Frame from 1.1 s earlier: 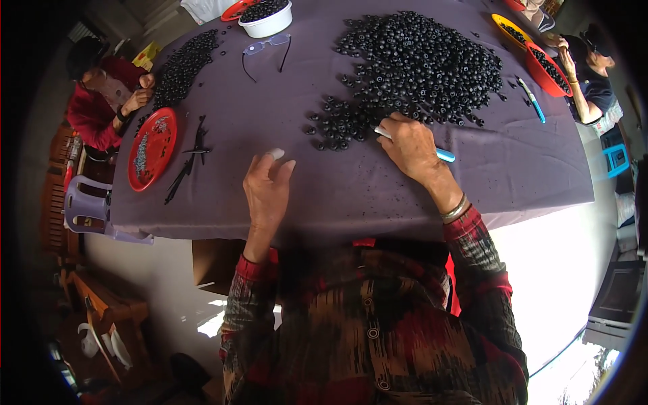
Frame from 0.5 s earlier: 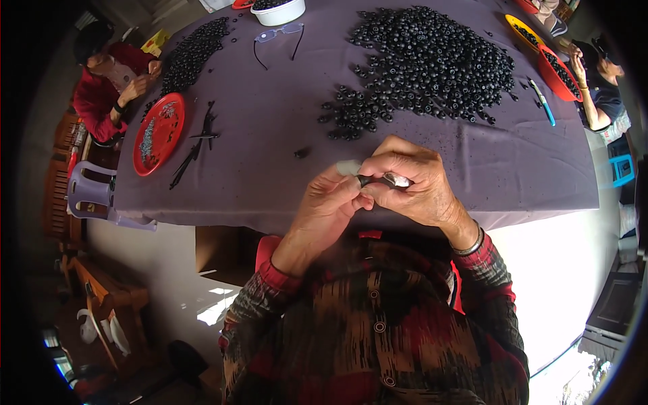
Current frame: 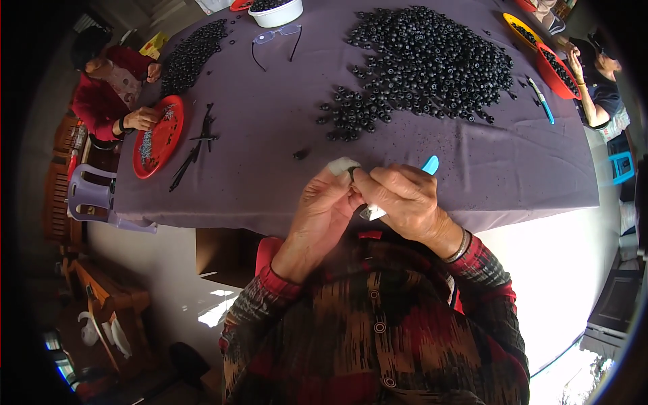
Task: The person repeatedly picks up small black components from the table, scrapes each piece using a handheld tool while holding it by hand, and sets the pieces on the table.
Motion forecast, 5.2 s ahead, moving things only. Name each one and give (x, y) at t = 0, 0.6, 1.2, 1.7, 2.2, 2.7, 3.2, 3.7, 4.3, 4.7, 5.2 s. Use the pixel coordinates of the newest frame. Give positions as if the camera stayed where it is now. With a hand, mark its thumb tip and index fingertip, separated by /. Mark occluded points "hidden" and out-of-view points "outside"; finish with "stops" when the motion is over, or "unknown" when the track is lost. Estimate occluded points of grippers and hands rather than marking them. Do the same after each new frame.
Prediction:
blue and white craft knife: (399, 189) (401, 179) (405, 181) (402, 186) (402, 185) (407, 176) (400, 179) (400, 177) (407, 184) stops
small black component: (353, 174) (349, 172) (352, 175) (351, 170) (359, 173) (367, 176) (371, 189) (362, 183) (360, 179) stops
left hand: (344, 173)/(356, 165) (338, 173)/(342, 163) (338, 174)/(345, 164) (341, 173)/(344, 161) (356, 179)/(360, 169) (350, 176)/(359, 168) (362, 185)/(375, 165) (353, 180)/(364, 168) (348, 177)/(358, 170) (349, 180)/(359, 173) (346, 178)/(354, 170)
right hand: (368, 191)/(360, 175) (365, 190)/(363, 169) (365, 188)/(365, 172) (361, 181)/(362, 168) (366, 167)/(365, 159) (379, 179)/(376, 166) (370, 181)/(369, 190) (383, 179)/(384, 167) (365, 190)/(373, 180) (363, 191)/(380, 184) (361, 189)/(382, 185)

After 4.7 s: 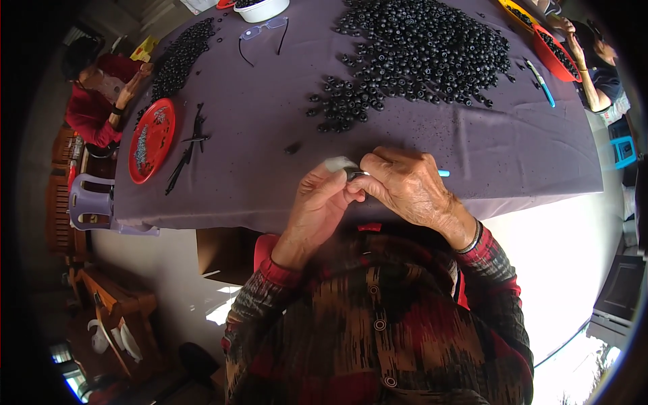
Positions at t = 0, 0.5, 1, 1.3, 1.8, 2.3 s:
blue and white craft knife: (403, 173) (404, 170) (403, 169) (409, 168) (387, 129) (378, 148)
small black component: (352, 173) (351, 170) (350, 167) (290, 147) (284, 148) (278, 148)
small black component: hidden hidden hidden hidden (339, 130) (348, 155)
left hand: (341, 173)/(352, 165) (338, 171)/(347, 162) (338, 169)/(347, 163) (289, 153)/(290, 144) (274, 136)/(269, 130) (328, 144)/(337, 141)
right hand: (356, 185)/(373, 176) (355, 182)/(376, 177) (352, 180)/(374, 175) (364, 169)/(379, 167) (352, 132)/(349, 123) (362, 157)/(349, 142)

